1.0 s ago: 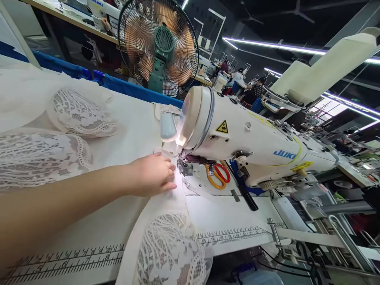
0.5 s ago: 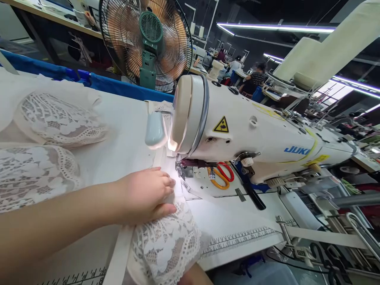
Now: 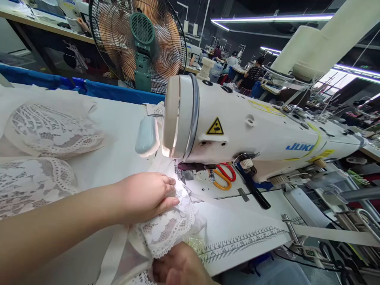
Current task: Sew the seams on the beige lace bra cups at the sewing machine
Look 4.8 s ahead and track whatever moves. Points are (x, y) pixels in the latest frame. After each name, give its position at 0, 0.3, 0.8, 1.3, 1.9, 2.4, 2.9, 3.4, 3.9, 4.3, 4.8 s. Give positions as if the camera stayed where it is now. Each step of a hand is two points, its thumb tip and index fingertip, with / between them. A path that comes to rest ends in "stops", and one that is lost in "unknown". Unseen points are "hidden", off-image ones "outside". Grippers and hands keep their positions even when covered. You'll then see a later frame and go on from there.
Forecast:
beige lace bra: (156, 241) (152, 240) (148, 234) (143, 229) (141, 228) (140, 215) (139, 205) (137, 199) (134, 193) (143, 205) (150, 201)
left hand: (174, 200)/(171, 201) (174, 203)/(176, 188) (175, 202)/(174, 187) (157, 209)/(172, 180) (174, 255)/(189, 227) (167, 217)/(178, 216) (168, 195)/(175, 197) (167, 179)/(173, 178) (153, 192)/(151, 199) (160, 176)/(156, 180) (161, 187)/(164, 186)
right hand: outside/(132, 244) (156, 275)/(132, 242) (151, 268)/(126, 229) (156, 259)/(135, 257) (200, 227)/(186, 222) (197, 221)/(182, 207) (200, 223)/(178, 187) (194, 217)/(182, 191) (188, 232)/(187, 235) (156, 234)/(152, 234) (176, 221)/(171, 204)

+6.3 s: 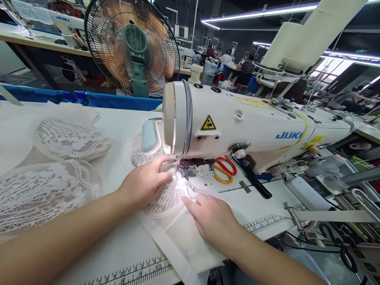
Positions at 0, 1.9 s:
beige lace bra: (161, 190) (169, 176)
right hand: (200, 216)/(183, 200) (203, 222)/(195, 221)

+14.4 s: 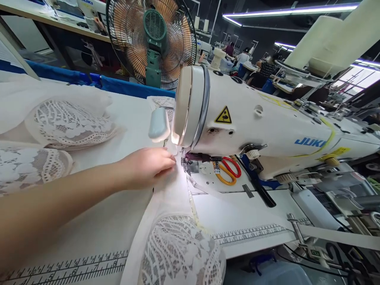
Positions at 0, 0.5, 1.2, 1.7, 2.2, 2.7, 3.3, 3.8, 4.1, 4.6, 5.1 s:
beige lace bra: (175, 241) (176, 250) (176, 226) (168, 220) (165, 216) (159, 214) (138, 201) (143, 216) (142, 216) (143, 217) (144, 205)
left hand: (172, 170)/(173, 174) (183, 229)/(182, 213) (187, 203)/(183, 195) (185, 197)/(182, 187) (187, 196)/(181, 187) (184, 199)/(179, 184) (161, 184)/(179, 180) (167, 210)/(178, 209) (169, 199)/(172, 203) (173, 213)/(177, 208) (172, 210)/(183, 204)

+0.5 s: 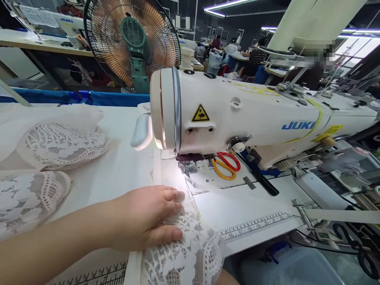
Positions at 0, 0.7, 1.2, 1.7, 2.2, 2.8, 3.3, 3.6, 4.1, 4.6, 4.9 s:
beige lace bra: (178, 253) (175, 230) (166, 225) (163, 222) (157, 221) (138, 210) (145, 223) (143, 224) (146, 225) (145, 213) (144, 205)
left hand: (182, 232)/(183, 216) (184, 205)/(183, 197) (183, 200)/(181, 189) (184, 198)/(180, 190) (183, 201)/(179, 186) (160, 190)/(178, 183) (168, 214)/(179, 212) (169, 203)/(173, 207) (175, 216)/(178, 211) (174, 213)/(184, 206) (172, 195)/(179, 197)

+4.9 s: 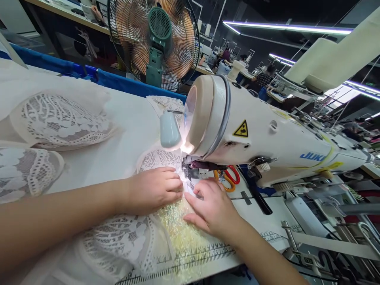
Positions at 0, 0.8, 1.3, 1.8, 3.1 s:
beige lace bra: (142, 204) (140, 186) (140, 188) (149, 201) (158, 187)
left hand: (174, 199)/(180, 202) (172, 170)/(177, 176) (165, 191)/(163, 193) (164, 181)/(163, 181) (165, 171)/(172, 172)
right hand: (183, 218)/(186, 199) (180, 209)/(186, 187) (195, 227)/(192, 219) (179, 222)/(171, 228) (186, 199)/(187, 206)

